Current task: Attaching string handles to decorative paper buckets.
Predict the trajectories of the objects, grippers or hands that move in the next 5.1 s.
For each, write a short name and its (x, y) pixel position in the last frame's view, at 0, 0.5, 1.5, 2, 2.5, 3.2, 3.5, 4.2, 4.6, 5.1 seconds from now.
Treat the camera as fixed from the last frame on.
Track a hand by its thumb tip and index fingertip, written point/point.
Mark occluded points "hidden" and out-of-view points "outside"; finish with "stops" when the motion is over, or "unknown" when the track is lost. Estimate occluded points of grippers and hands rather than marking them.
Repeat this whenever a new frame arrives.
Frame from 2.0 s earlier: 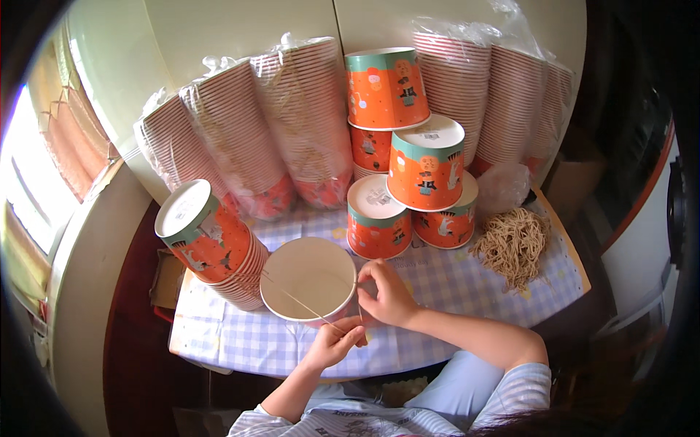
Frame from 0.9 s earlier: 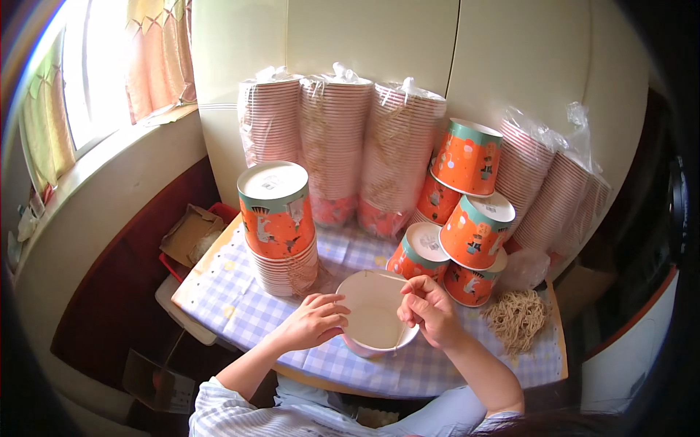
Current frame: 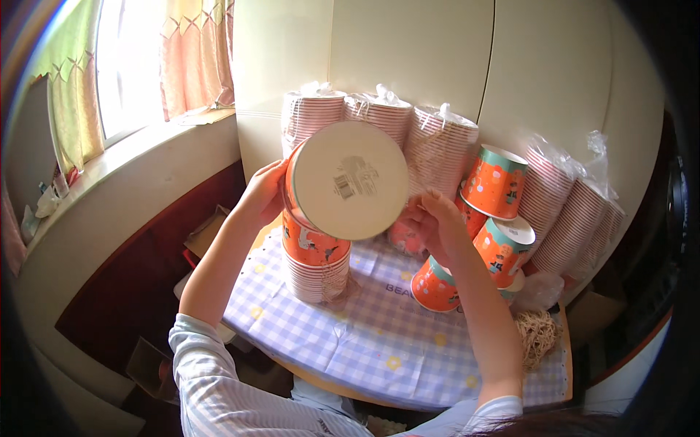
orange paper bucket with string handle: (341, 184) (318, 193) (317, 211) (316, 215) (317, 220) (332, 218) stops
orange paper bucket: (495, 182) (495, 182) (495, 182) (495, 182) (495, 182) (495, 182) (500, 185) (482, 178) (422, 291) (416, 312)
left hand: (287, 161)/(302, 161) (274, 182)/(289, 185) (315, 248)/(282, 210) (316, 253)/(283, 218) (309, 256)/(278, 225) (490, 252)/(498, 232) (507, 190)/(516, 159) (445, 162)/(447, 159) (388, 274)/(398, 276) (379, 287)/(384, 286)
right hand: (418, 200)/(417, 204) (353, 181)/(365, 191) (330, 235)/(355, 194) (329, 245)/(351, 202) (339, 257)/(360, 222) (433, 331)/(440, 313) (428, 334)/(433, 319) (450, 302)/(460, 286) (469, 301)/(467, 281) (459, 316)/(455, 299)

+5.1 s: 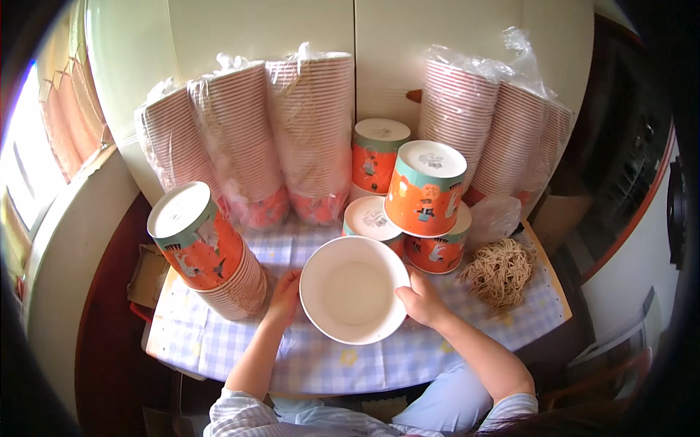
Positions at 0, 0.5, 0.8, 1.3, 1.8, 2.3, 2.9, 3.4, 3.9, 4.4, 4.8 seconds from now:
orange paper bucket: (354, 290) (337, 318) (346, 345) (343, 361) (344, 366) (345, 371) (349, 380) (362, 358) (359, 310) (356, 291) (357, 292)
left hand: (303, 277)/(309, 273) (305, 292)/(309, 277) (322, 304)/(328, 295) (343, 318)/(341, 308) (350, 329)/(337, 314) (341, 337)/(332, 324) (344, 343)/(336, 333) (334, 315)/(325, 315) (313, 297)/(308, 298) (311, 290)/(306, 298) (309, 291)/(308, 298)
right hand: (400, 287)/(390, 267) (379, 304)/(379, 282) (372, 309)/(360, 296) (359, 324)/(346, 314) (354, 326)/(344, 318) (349, 339)/(344, 330) (346, 343)/(349, 340) (398, 286)/(397, 281) (399, 272)/(396, 270) (460, 268)/(457, 265) (467, 272)/(464, 271)

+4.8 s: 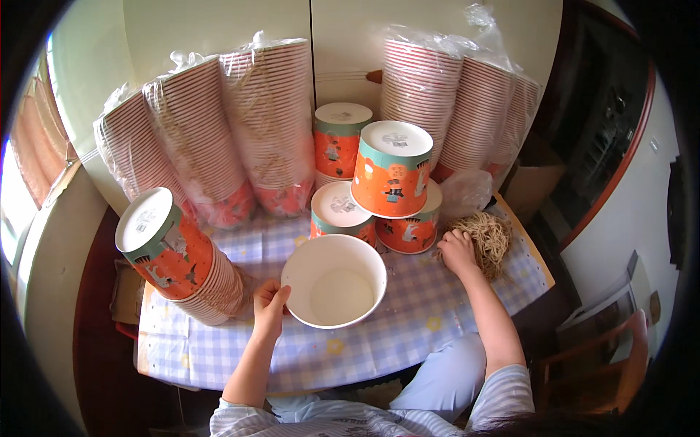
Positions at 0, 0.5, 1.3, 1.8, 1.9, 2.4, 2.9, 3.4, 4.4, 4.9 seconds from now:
orange paper bucket: (334, 281) (337, 280) (334, 271) (332, 272) (332, 272) (332, 273) (334, 274) (327, 282) (318, 289) (317, 288)
piece of tan string: hidden (414, 249) (377, 254) (375, 267) (374, 267) (377, 267) (378, 270) (371, 289) (366, 301) (368, 300)
left hand: (285, 285)/(284, 293) (290, 285)/(290, 293) (378, 301)/(368, 295) (353, 291)/(349, 287) (353, 292)/(349, 288) (355, 296)/(350, 290) (363, 301)/(354, 298) (364, 319)/(354, 318) (362, 305)/(350, 309) (362, 305)/(350, 310)
right hand: (444, 248)/(440, 247) (417, 247)/(418, 244) (384, 254)/(384, 251) (381, 271)/(383, 267) (380, 272)/(383, 267) (384, 270)/(386, 268) (382, 273)/(383, 268) (383, 292)/(377, 284) (373, 304)/(371, 294) (371, 305)/(371, 293)

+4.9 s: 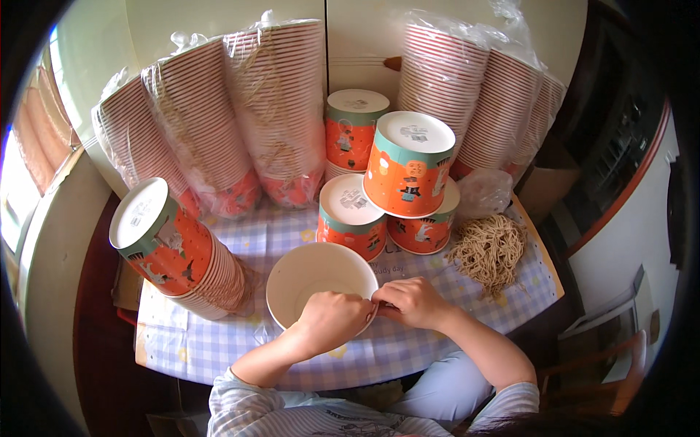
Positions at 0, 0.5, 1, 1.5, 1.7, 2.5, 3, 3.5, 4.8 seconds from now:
orange paper bucket: (322, 290) (322, 288) (334, 290) (339, 286) stops
piece of tan string: (374, 305) (373, 296) (383, 297) (385, 293) (388, 289) (387, 306) (386, 311) (380, 297) (389, 289)
left hand: (368, 310)/(355, 314) (361, 304)/(362, 300) (373, 303)/(371, 298) (386, 314)/(388, 288) (380, 310)/(385, 291) (375, 315)/(370, 308) (379, 312)/(362, 316) (370, 293)/(367, 290) (381, 291)/(383, 279)
right hand: (377, 310)/(378, 298) (382, 310)/(380, 292) (379, 308)/(377, 299) (389, 290)/(380, 292) (392, 287)/(385, 289) (392, 318)/(387, 304) (390, 322)/(389, 308) (391, 314)/(387, 293) (396, 298)/(397, 290)

